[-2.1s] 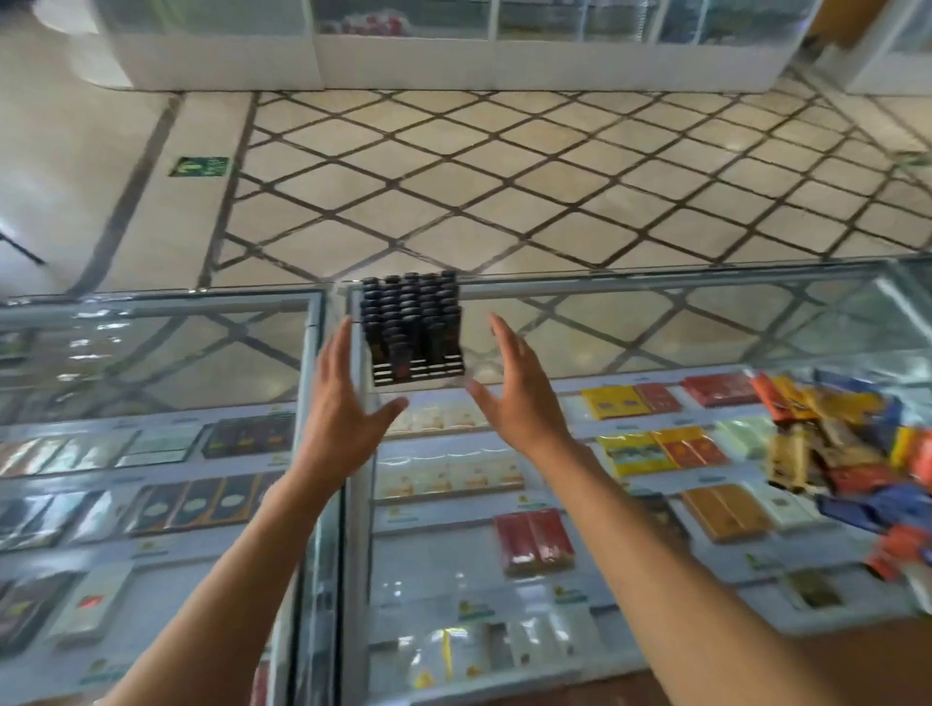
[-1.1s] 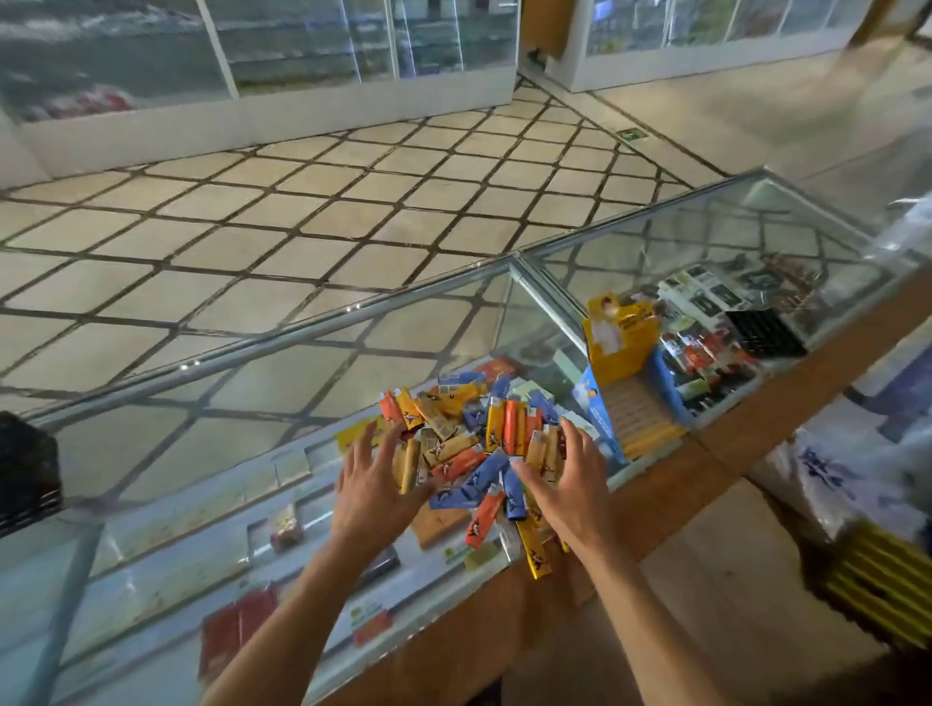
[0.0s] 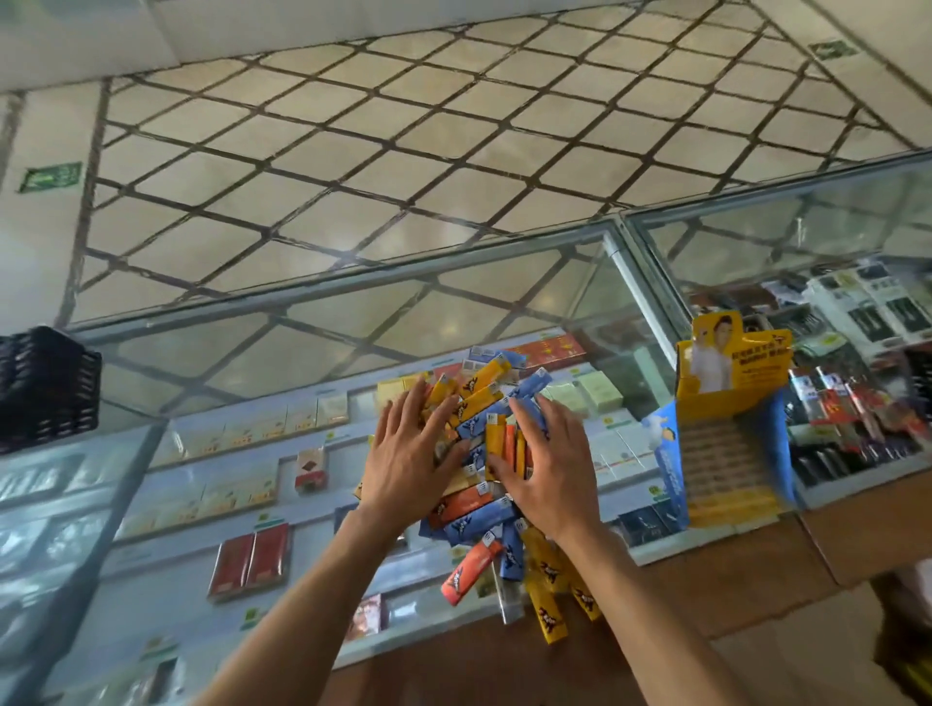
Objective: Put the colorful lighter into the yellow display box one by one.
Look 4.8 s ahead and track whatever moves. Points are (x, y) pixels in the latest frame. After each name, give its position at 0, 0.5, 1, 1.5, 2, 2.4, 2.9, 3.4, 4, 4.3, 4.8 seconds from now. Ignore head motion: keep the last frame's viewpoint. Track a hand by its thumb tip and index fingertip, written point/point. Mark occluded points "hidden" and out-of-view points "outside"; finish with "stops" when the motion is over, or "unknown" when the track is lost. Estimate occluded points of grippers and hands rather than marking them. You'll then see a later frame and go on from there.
pile of colorful lighters: (481, 466) (387, 487) (229, 546) (98, 598) (64, 585) stops
small bunch of red, yellow and blue lighters: hidden (456, 373) (456, 373) (456, 373) (456, 373) (456, 373) (455, 371) (444, 372) (403, 405) (367, 427) (248, 479)
small bunch of yellow, white and red lighters: hidden hidden (455, 618) (455, 618) (455, 618) (455, 618) (486, 617) (461, 611) (433, 600) (398, 614) (355, 560)
left hand: (469, 438)/(452, 385) (353, 472)/(338, 422) (172, 543)/(159, 487) (3, 611)/outside (103, 565)/(97, 507) (385, 510)/(389, 447) (507, 408)/(491, 356) (491, 393)/(493, 353) (421, 440)/(438, 408) (373, 467)/(391, 437) (262, 527)/(283, 479)
right hand: (491, 448)/(518, 394) (375, 476)/(400, 413) (190, 538)/(219, 465) (16, 598)/(65, 512) (245, 549)/(294, 467) (555, 560)/(608, 507) (506, 639)/(522, 541) (482, 638)/(499, 545) (419, 607)/(451, 538) (356, 626)/(413, 554) (327, 559)/(388, 473)

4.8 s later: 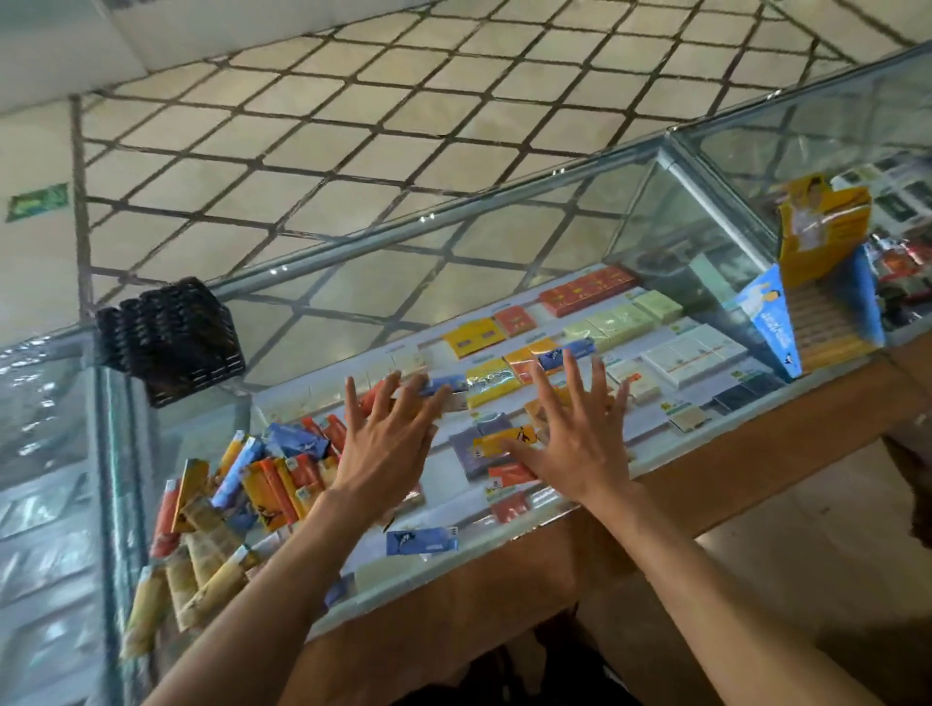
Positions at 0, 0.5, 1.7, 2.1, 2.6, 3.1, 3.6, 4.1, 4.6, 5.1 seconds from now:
small bunch of red, yellow and blue lighters: (400, 396) (364, 412) hidden hidden hidden hidden hidden hidden hidden hidden
small bunch of yellow, white and red lighters: (524, 441) (488, 446) (415, 475) (415, 475) (415, 475) (415, 475) (415, 475) hidden hidden hidden
yellow display box: (818, 280) (818, 280) (818, 280) (818, 280) (809, 284) (666, 326) (488, 400) (444, 431) (447, 440) (460, 472)
left hand: (432, 429)/(444, 383) (414, 453)/(413, 403) (416, 465)/(399, 412) (688, 378)/(650, 329) (817, 371)/(777, 286) (653, 423)/(619, 340) (479, 504)/(442, 434) (435, 547)/(390, 470) (429, 537)/(383, 479) (442, 559)/(409, 517)
right hand: (503, 441)/(541, 361) (471, 446)/(489, 376) (578, 423)/(609, 350) (830, 352)/(865, 291) (824, 347)/(870, 264) (702, 402)/(729, 303) (519, 490)/(540, 377) (479, 528)/(498, 416) (499, 530)/(506, 431) (505, 529)/(513, 444)

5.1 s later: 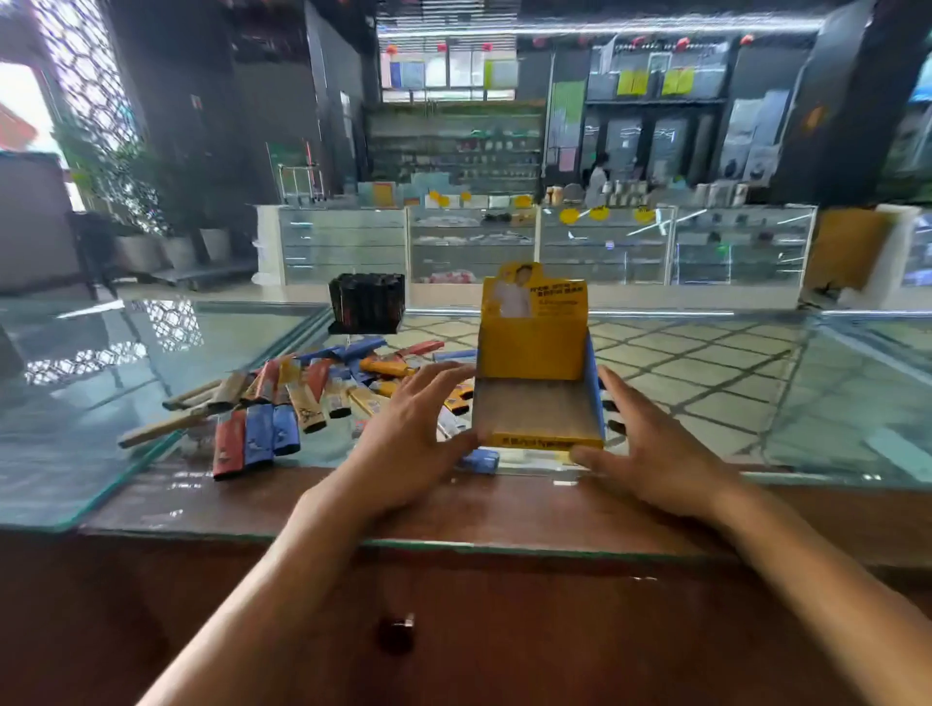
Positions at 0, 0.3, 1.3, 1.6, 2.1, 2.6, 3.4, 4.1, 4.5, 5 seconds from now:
blue lighter: (478, 460) (478, 460) (459, 443) (456, 435) (462, 422) (461, 376) (525, 313) (522, 347) (527, 349) (530, 349)
white lighter: hidden hidden hidden hidden (453, 409) (449, 373) (485, 309) (463, 310) stops
left hand: (487, 430)/(477, 364) (485, 471)/(462, 380) (476, 451)/(459, 410) (474, 444)/(451, 418) (459, 427)/(443, 414) (461, 389)/(443, 393) (490, 307)/(482, 333) (473, 315)/(474, 327) stops
right hand: (565, 453)/(596, 359) (546, 460)/(581, 359) (537, 446)/(567, 371) (537, 443)/(569, 372) (559, 428)/(567, 395) (568, 433)/(563, 407) (546, 297)/(534, 284) (530, 325)/(523, 311) (531, 327)/(525, 313) (514, 314)/(544, 318)

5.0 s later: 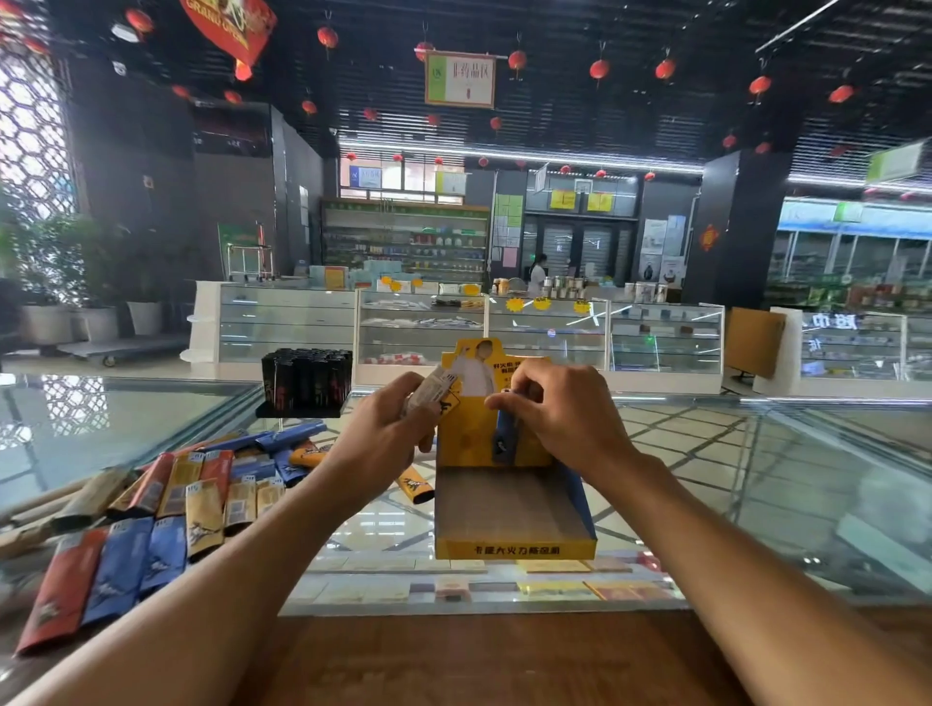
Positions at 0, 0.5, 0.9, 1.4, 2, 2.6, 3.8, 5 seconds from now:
white lighter: (430, 390) (430, 394) (434, 390) (463, 389) (498, 392) (452, 428) (450, 439) (450, 439)
yellow lighter: (447, 399) (448, 406) (446, 406) (461, 428) (434, 399) (419, 385) (463, 389) (474, 424)
left hand: (434, 400)/(441, 407) (435, 405)/(443, 412) (433, 399)/(447, 409) (462, 405)/(458, 418) (428, 408)/(439, 398) (417, 389)/(416, 394) (445, 392)/(452, 400) (427, 393)/(423, 363)
right hand: (485, 392)/(516, 397) (483, 409)/(495, 402) (489, 412)/(491, 404) (487, 377)/(475, 355) (507, 350)/(522, 365) (446, 400)/(455, 390) (483, 385)/(480, 369) (470, 412)/(474, 373)

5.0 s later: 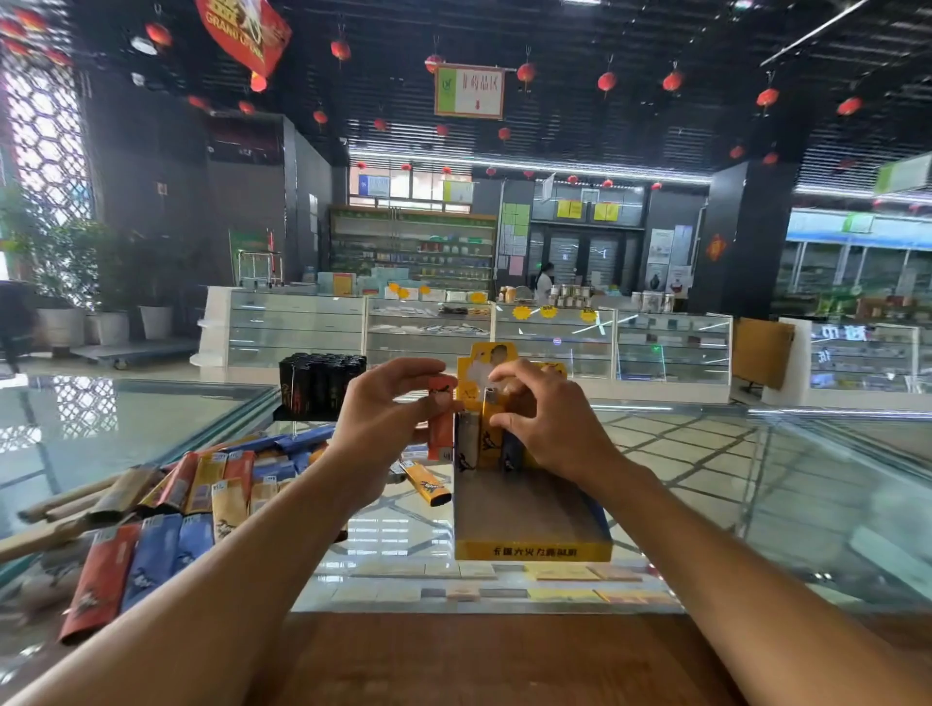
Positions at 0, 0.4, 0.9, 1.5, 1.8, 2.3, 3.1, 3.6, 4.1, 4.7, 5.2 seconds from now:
red lighter: (440, 422) (449, 412) (471, 396) (540, 390) (541, 393) (541, 422) (540, 447) stops
left hand: (447, 398)/(443, 369) (436, 388)/(442, 376) (443, 401)/(455, 389) (505, 501)/(489, 399) (495, 526)/(476, 395) (499, 547)/(496, 399) (454, 506)/(426, 406) (251, 540)/(160, 454) (263, 532)/(179, 475) (239, 568)/(220, 503) (239, 572)/(194, 504)
right hand: (487, 418)/(492, 380) (491, 426)/(490, 407) (504, 416)/(493, 360) (565, 368)/(558, 355) (566, 387)/(555, 365) (549, 401)/(545, 377) (541, 423)/(544, 394) (326, 524)/(367, 435) (308, 548)/(348, 467) (320, 544)/(347, 473) (331, 541)/(349, 479)

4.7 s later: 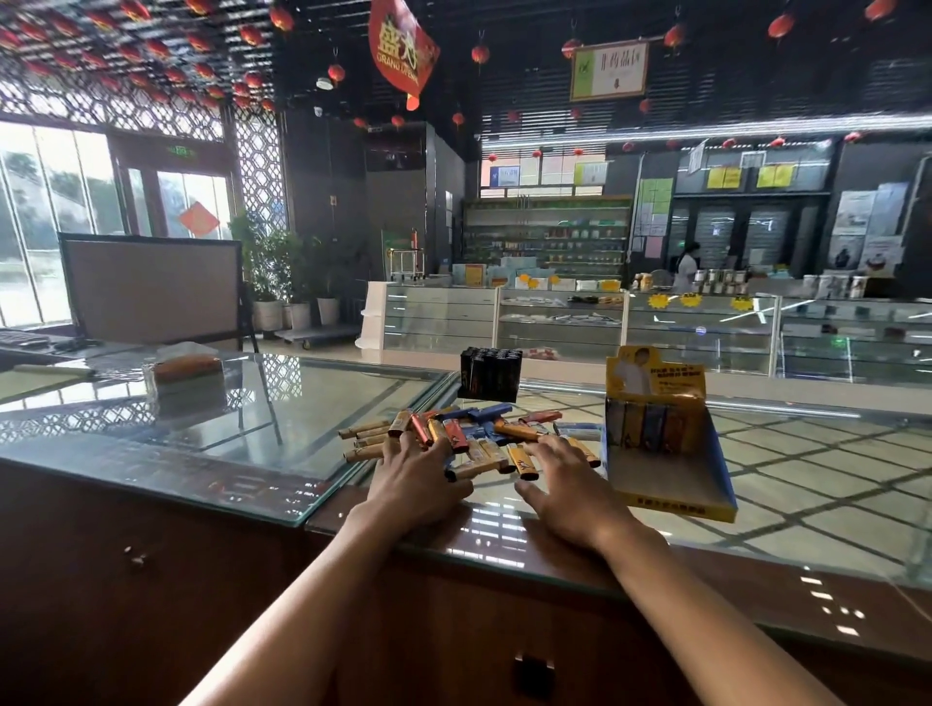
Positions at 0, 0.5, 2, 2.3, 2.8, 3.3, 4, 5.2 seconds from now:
blue lighter: hidden hidden (673, 367) (659, 410) (655, 429) (653, 436) (653, 436) hidden
white lighter: hidden hidden (601, 389) (606, 391) (619, 398) (633, 400) (620, 412) (616, 427)
handful of lighters: (422, 463) (425, 457) (576, 410) (577, 410) (582, 414) (583, 410) (572, 408) (573, 404)
left hand: (468, 485)/(450, 447) (467, 488)/(433, 446) (605, 400)/(603, 394) (610, 410)/(606, 382) (612, 412)/(611, 407) (618, 411)/(615, 403) (587, 387)/(593, 394) (579, 395)/(585, 395)
right hand: (514, 478)/(526, 437) (521, 478)/(528, 441) (693, 352)/(692, 340) (665, 390)/(663, 376) (651, 413)/(650, 401) (658, 414)/(646, 383) (629, 396)/(622, 375) (614, 401)/(613, 389)

